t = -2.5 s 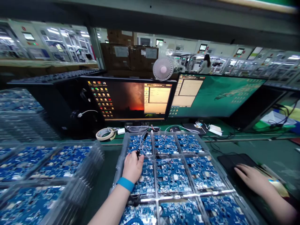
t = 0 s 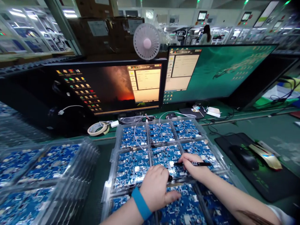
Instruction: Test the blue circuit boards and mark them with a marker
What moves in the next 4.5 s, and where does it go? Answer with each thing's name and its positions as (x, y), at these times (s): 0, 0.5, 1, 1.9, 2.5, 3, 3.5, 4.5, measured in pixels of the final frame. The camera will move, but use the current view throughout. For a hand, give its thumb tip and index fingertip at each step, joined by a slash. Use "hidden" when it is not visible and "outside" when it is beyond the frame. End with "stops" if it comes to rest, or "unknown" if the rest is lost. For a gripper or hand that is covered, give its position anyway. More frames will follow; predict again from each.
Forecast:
black marker pen: (193, 164) (198, 151) (178, 133) (195, 167) (191, 177) (181, 182) (180, 177) (180, 175)
left hand: (182, 199)/(169, 181) (182, 197)/(170, 180) (181, 197)/(169, 181) (174, 190)/(165, 168) (178, 203)/(169, 177) (172, 207)/(169, 184) (172, 194)/(168, 179) (172, 189)/(166, 177)
right hand: (183, 159)/(179, 164) (185, 146)/(182, 147) (171, 131)/(169, 133) (184, 161)/(178, 167) (173, 172)/(167, 167) (169, 177)/(158, 168) (165, 174)/(156, 169) (164, 172)/(156, 168)

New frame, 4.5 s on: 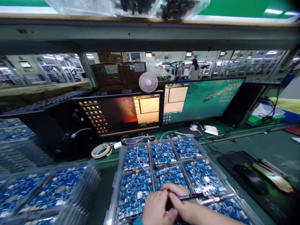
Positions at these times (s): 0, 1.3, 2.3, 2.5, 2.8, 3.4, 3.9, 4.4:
white test cable: (138, 156) (138, 156) (138, 156) (138, 156) (138, 156) (137, 158) (141, 157) (137, 149)
left hand: (178, 212)/(172, 202) (178, 213)/(172, 202) (178, 212)/(172, 203) (178, 212)/(172, 201) (177, 212)/(170, 203) (181, 220)/(170, 201) (185, 221)/(171, 200) (182, 215)/(171, 200)
right hand: (169, 195)/(161, 191) (169, 194)/(161, 189) (169, 194)/(161, 190) (169, 193)/(162, 191) (168, 199)/(161, 186) (167, 170)/(168, 174) (165, 153)/(167, 158) (160, 145)/(162, 148)

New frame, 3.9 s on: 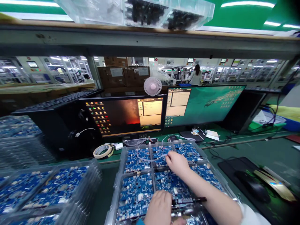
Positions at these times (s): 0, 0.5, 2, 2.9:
black marker pen: (188, 201) (188, 202) (183, 203) hidden
white test cable: (143, 158) (139, 150) (142, 166) (120, 151)
white test cable: (172, 135) (171, 135) (189, 161) (212, 153)
left hand: (187, 224)/(173, 203) (183, 218)/(172, 203) (179, 214)/(172, 191) (114, 164)/(113, 174)
right hand: (167, 156)/(169, 161) (161, 147)/(163, 151) (173, 201)/(179, 207) (224, 169)/(230, 176)

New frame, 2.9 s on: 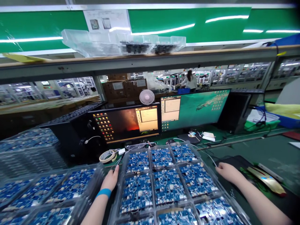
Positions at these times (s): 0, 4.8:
white test cable: (204, 152) (210, 157)
right hand: (216, 167)/(221, 173) (225, 191)/(216, 179)

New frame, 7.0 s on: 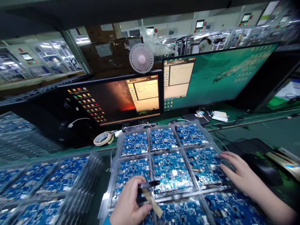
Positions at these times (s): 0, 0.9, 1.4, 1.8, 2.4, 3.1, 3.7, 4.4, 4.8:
black marker pen: (148, 185) (149, 182) (149, 180) (149, 182) (150, 182) (153, 180) (155, 179) stops
white test cable: (219, 141) (221, 141) (232, 128) (218, 132) (220, 110) (196, 160) (193, 155) (188, 157) (188, 157)
left hand: (149, 203)/(145, 183) (149, 197)/(146, 180) (149, 197)/(145, 179) (149, 199)/(144, 182) (149, 202)/(144, 185) (149, 197)/(145, 187) (150, 196)/(147, 187) stops
right hand: (221, 165)/(218, 157) (231, 164)/(230, 165) (247, 142)/(242, 138) (231, 149)/(223, 144) (230, 102)/(230, 101) (201, 211)/(199, 201) (187, 210)/(187, 211) (187, 216)/(182, 211) (186, 217)/(182, 211)

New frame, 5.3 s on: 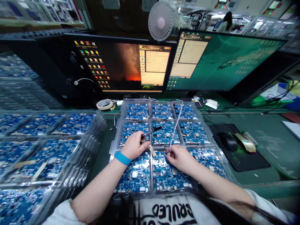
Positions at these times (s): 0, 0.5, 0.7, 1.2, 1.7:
right hand: (169, 156)/(167, 154) (167, 155)/(166, 154) (168, 156)/(166, 154) (170, 156)/(169, 156) (179, 151)/(178, 147)

